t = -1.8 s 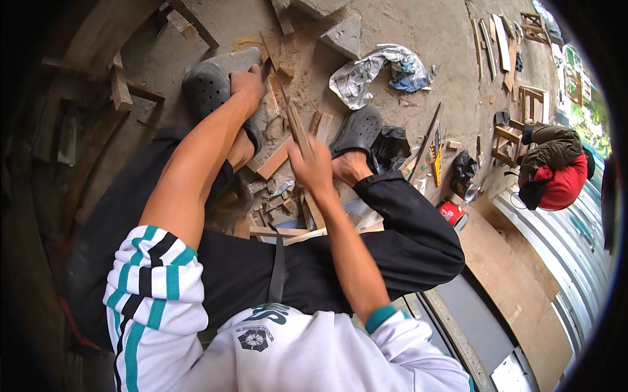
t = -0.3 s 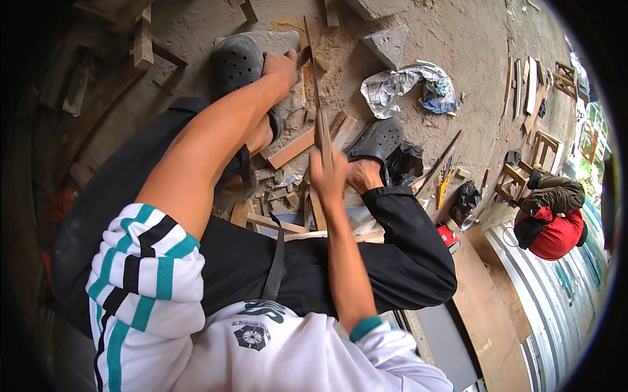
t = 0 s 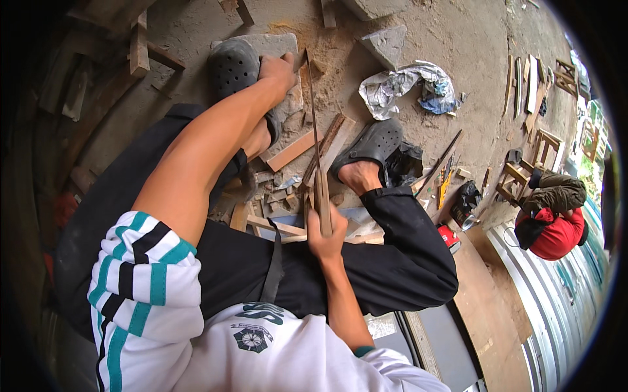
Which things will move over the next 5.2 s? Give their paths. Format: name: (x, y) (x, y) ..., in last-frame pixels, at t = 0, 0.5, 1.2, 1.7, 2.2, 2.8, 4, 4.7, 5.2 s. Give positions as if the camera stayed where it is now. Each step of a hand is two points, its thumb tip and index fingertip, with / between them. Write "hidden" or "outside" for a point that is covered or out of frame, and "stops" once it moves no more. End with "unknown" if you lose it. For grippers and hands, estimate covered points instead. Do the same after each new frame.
hand saw with wooden handle: (317, 149) (313, 123) (314, 149) (314, 128) (311, 85) (317, 149) (313, 125) (314, 79) (311, 90)
right hand: (314, 207)/(313, 197) (310, 176)/(309, 169) (312, 206)/(313, 189) (311, 185)/(313, 184) (307, 131)/(308, 127) (316, 204)/(318, 179) (310, 183)/(310, 176) (311, 134)/(313, 136) (305, 143)/(306, 145)

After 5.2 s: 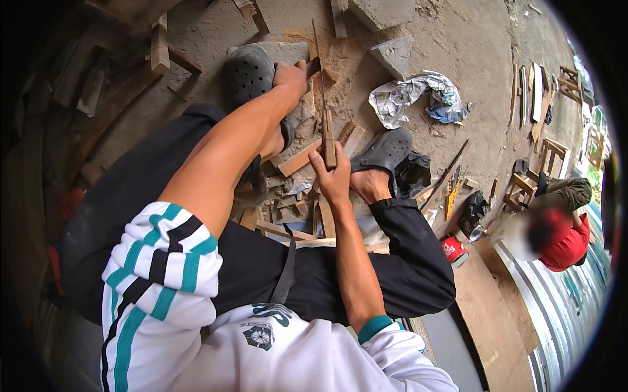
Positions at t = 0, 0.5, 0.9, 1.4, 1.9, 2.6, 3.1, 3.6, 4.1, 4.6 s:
hand saw with wooden handle: (323, 96) (330, 141) (328, 135) (326, 151) (323, 126) (339, 151) (344, 137) (332, 103) (332, 100) (335, 132)
right hand: (316, 147)/(318, 150) (340, 188)/(331, 209) (337, 183)/(327, 204) (332, 201)/(324, 219) (328, 165)/(321, 182) (349, 193)/(339, 219) (363, 182)/(351, 212) (346, 137)/(336, 165) (342, 136)/(334, 161) (348, 180)/(340, 203)

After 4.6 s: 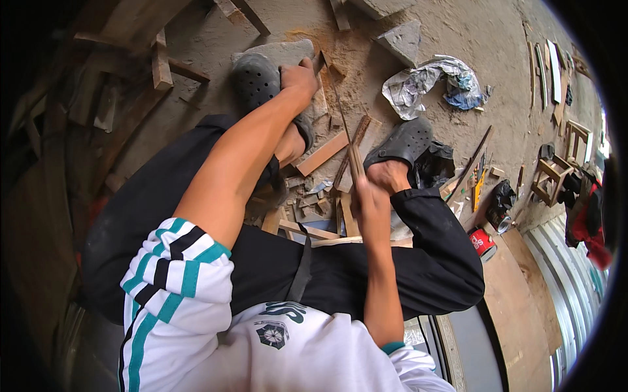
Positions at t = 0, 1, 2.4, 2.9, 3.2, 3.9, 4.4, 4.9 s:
hand saw with wooden handle: (346, 129) (342, 125) (326, 91) (337, 124) (325, 79) (327, 92) (322, 72) (325, 85)
left hand: (312, 78)/(301, 65) (311, 77)/(295, 64) (302, 79)/(291, 67) (302, 82)/(294, 71) (302, 79)/(292, 69) stops
right hand: (362, 179)/(357, 203) (353, 170)/(348, 183) (340, 140)/(338, 153) (348, 171)/(346, 183) (336, 122)/(333, 134) (341, 142)/(340, 153) (335, 121)/(332, 134) (336, 131)/(332, 139)

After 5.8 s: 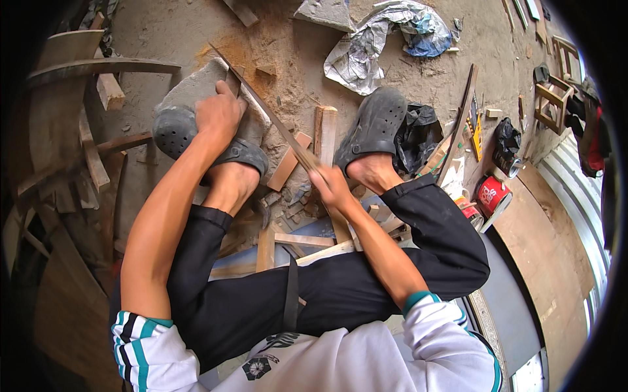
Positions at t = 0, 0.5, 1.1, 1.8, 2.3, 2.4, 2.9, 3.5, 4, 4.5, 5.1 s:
hand saw with wooden handle: (278, 123) (279, 125) (242, 81) (265, 109) (239, 75) (244, 82) (276, 125) (251, 91) (245, 81) (272, 114) (278, 120)
right hand: (311, 172)/(309, 174) (314, 176)/(313, 181) (282, 136)/(287, 146) (300, 161)/(305, 169) (272, 125)/(278, 136) (274, 130)/(280, 140) (309, 174)/(310, 180) (278, 129)/(283, 139) (267, 118)/(273, 129) (296, 151)/(301, 161) (304, 167)/(310, 176)

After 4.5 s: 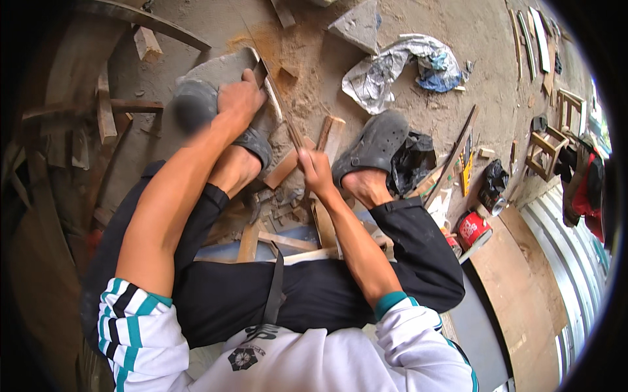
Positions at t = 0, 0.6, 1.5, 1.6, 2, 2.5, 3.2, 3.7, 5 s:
hand saw with wooden handle: (285, 113) (288, 119) (266, 76) (269, 82) (269, 88) (278, 105) (266, 59) (323, 95) (273, 178)
dark flat wooden slat with holes: (259, 73) (260, 75) (254, 76) (255, 76) (251, 76) (250, 78) (251, 73) (255, 70) (186, 189)
left hand: (261, 89)/(243, 79) (254, 92)/(243, 85) (255, 90)/(239, 81) (255, 89)/(238, 80) (256, 91)/(235, 79) (254, 94)/(233, 80) (255, 91)/(235, 81) (265, 82)/(239, 72) (137, 142)/(205, 94)
right hand: (300, 152)/(302, 163) (305, 168)/(308, 178) (288, 129)/(294, 141) (287, 132)/(291, 144) (287, 138)/(291, 150) (300, 153)/(299, 159) (274, 100)/(277, 113) (322, 145)/(324, 151) (308, 84)/(310, 75)

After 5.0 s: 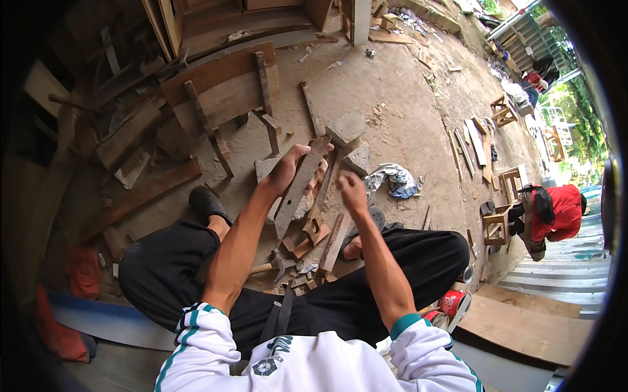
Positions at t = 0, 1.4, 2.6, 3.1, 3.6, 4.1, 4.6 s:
dark flat wooden slat with holes: (300, 184) (341, 187) (334, 192) (335, 192) (331, 195) (330, 196) (337, 185)
left hand: (307, 147)/(330, 148) (359, 155)/(369, 161) (358, 159)/(368, 169) (358, 160)/(364, 169) (357, 161)/(359, 172) (355, 161)/(360, 170) (353, 155)/(357, 154)
right hand: (340, 177)/(339, 176) (388, 144)/(386, 145) (383, 155)/(378, 149) (386, 144)/(388, 143) (375, 150)/(373, 148) (367, 155)/(366, 153) (377, 138)/(374, 142)

